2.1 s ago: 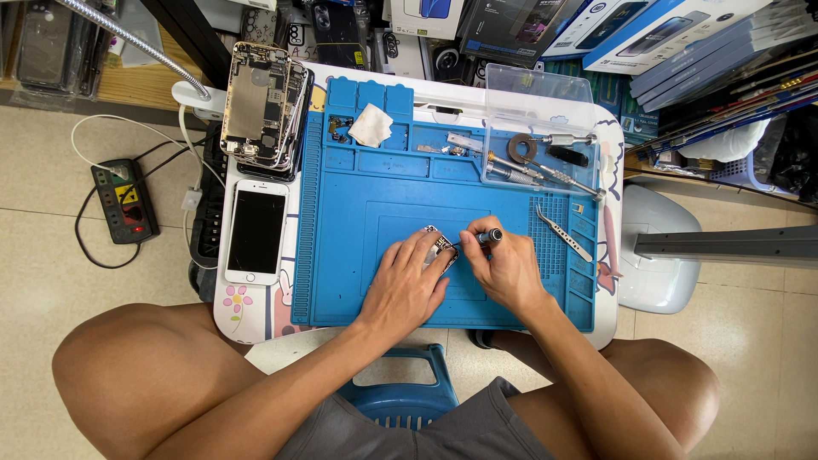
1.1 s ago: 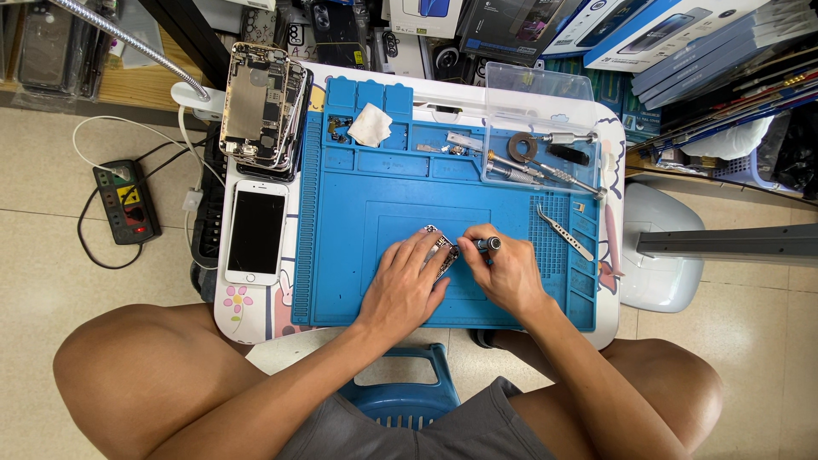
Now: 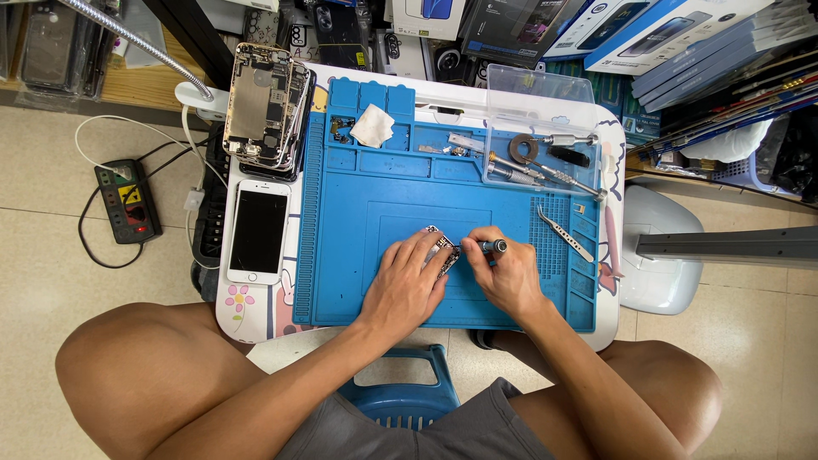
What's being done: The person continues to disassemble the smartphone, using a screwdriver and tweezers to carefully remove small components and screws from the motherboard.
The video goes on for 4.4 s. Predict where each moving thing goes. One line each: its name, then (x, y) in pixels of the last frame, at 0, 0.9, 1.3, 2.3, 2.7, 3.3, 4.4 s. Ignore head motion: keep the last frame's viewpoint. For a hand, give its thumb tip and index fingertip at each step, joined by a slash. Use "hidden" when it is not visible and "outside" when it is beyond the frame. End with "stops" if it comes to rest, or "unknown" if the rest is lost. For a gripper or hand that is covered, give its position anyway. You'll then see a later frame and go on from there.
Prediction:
opened smartphone with exposed motherboard: (437, 252) (437, 252) (437, 252) (434, 261) (424, 265) stops
light blue precision screwdriver: (486, 245) (486, 241) (481, 244) (505, 227) (498, 232) stops
left hand: (445, 275)/(449, 250) (445, 275)/(450, 250) (445, 276)/(450, 250) (450, 268)/(447, 244) (447, 250)/(449, 247) stops
right hand: (465, 239)/(470, 248) (466, 235)/(471, 245) (462, 239)/(469, 247) (484, 223)/(484, 228) (475, 230)/(474, 232) stops

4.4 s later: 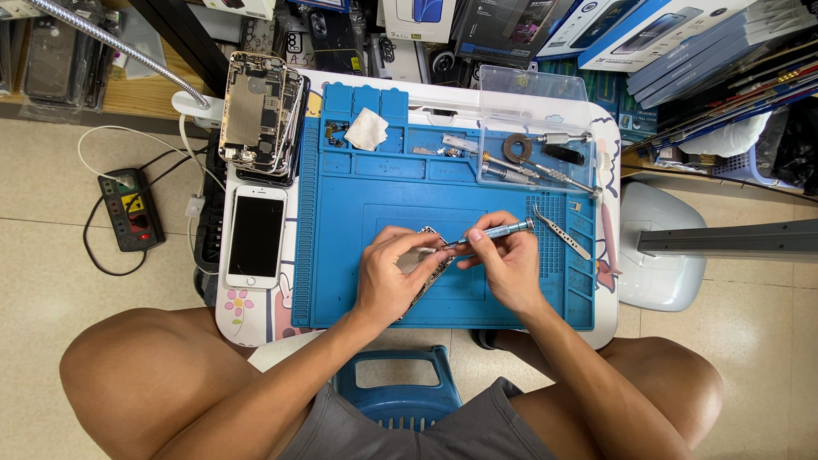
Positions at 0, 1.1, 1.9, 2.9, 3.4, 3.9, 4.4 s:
light blue precision screwdriver: (495, 233) (484, 241) (479, 242) stops
right hand: (471, 230)/(472, 233) (462, 237)/(466, 242) (458, 237)/(463, 242) stops

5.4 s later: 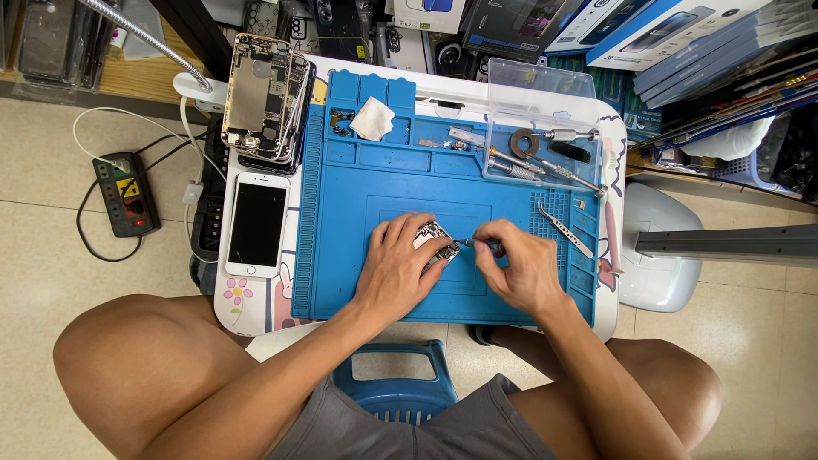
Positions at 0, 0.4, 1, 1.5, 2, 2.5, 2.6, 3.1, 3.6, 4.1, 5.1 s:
light blue precision screwdriver: (486, 241) (487, 240) (489, 238) (496, 231) (500, 226) (501, 228) (500, 229) (501, 232) (502, 230) (493, 235) (489, 233)
left hand: (443, 261)/(445, 245) (444, 261)/(443, 244) (444, 261)/(445, 245) (447, 254)/(445, 237) (446, 242)/(447, 241) (450, 246)/(452, 241) (451, 246)/(453, 241) (450, 246)/(454, 243) (447, 253)/(443, 237) (446, 258)/(444, 248) (445, 260)/(444, 248)
right hand: (475, 240)/(478, 237) (480, 235)/(479, 235) (481, 232)/(481, 231) (500, 217)/(502, 216) (500, 215)/(510, 213) (497, 220)/(513, 215) (496, 220)/(512, 216) (495, 221)/(510, 217) (492, 220)/(511, 216) (474, 230)/(483, 226) (468, 230)/(478, 223)

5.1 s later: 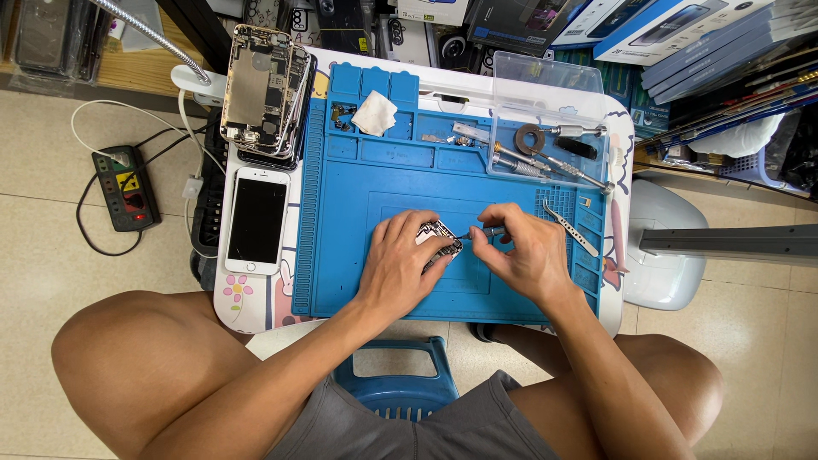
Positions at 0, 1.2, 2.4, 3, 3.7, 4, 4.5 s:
left hand: (448, 257)/(447, 246) (449, 243)/(449, 244) (450, 242)/(456, 238) (451, 240)/(455, 238) (452, 241)/(456, 237) stops
right hand: (472, 228)/(482, 220) (491, 215)/(506, 206) (496, 212)/(508, 204) (484, 227)/(497, 212) (487, 221)/(485, 224) stops

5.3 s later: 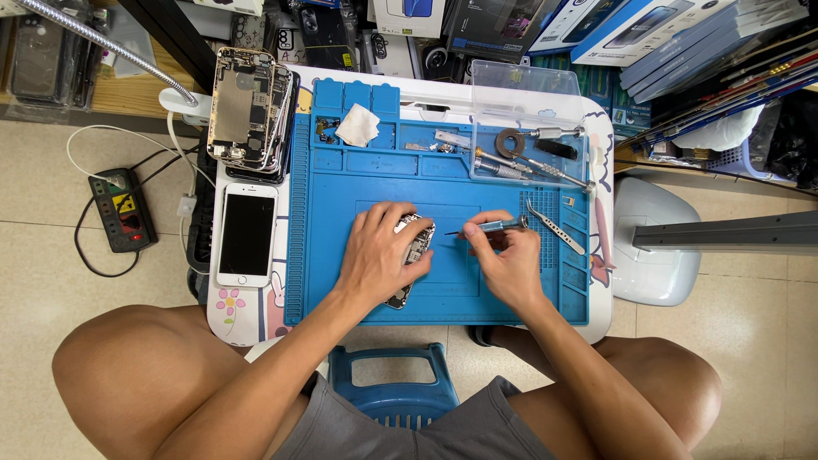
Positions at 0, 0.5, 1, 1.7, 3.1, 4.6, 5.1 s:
light blue precision screwdriver: (489, 226) (476, 220) (468, 223) (454, 221) (438, 226) (479, 211) (480, 223)
left hand: (432, 251)/(427, 224) (424, 237)/(426, 228) (422, 229)/(424, 229) (421, 232)/(424, 231) (423, 237)/(425, 228) (424, 243)/(424, 229) (442, 271)/(441, 248)
right hand: (469, 226)/(470, 228) (451, 219)/(455, 220) (444, 220)/(449, 222) (437, 223)/(438, 203) (441, 220)/(439, 215) (476, 205)/(476, 201) (488, 228)/(480, 221)

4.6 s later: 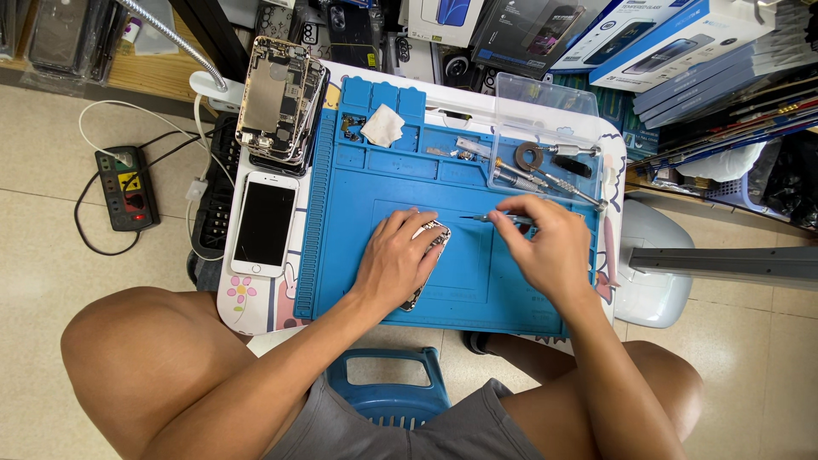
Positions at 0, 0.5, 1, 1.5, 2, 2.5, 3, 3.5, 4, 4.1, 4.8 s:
opened smartphone with exposed motherboard: (422, 258) (439, 262) (438, 264) (433, 262) (420, 252) (413, 248) (394, 207) (413, 218) (373, 175) (372, 173) (387, 188)
light blue precision screwdriver: (501, 220) (498, 231) (517, 228) (536, 225) (560, 207) (581, 182) (560, 188) (570, 180) stops
curved metal tweezers: (570, 243) (570, 243) (570, 243) (570, 243) (570, 243) (570, 243) (570, 243) (570, 243) (568, 240) (569, 240) (558, 224)
left hand: (440, 246)/(441, 232) (456, 275)/(456, 252) (450, 280)/(450, 267) (445, 279)/(442, 257) (441, 274)/(452, 261) (431, 267)/(441, 243) (416, 221)/(406, 192) (428, 234)/(422, 205) (396, 190)/(381, 149) (394, 188)/(379, 147) (408, 205)/(398, 166)
right hand: (498, 213)/(499, 209) (506, 237)/(498, 229) (498, 237)/(480, 225) (533, 231)/(529, 214) (563, 222)/(575, 201) (601, 199)/(595, 191) (588, 205)/(579, 189) (578, 187)/(569, 172) (550, 237)/(558, 225) (556, 240)/(562, 229) (557, 221)/(546, 219)

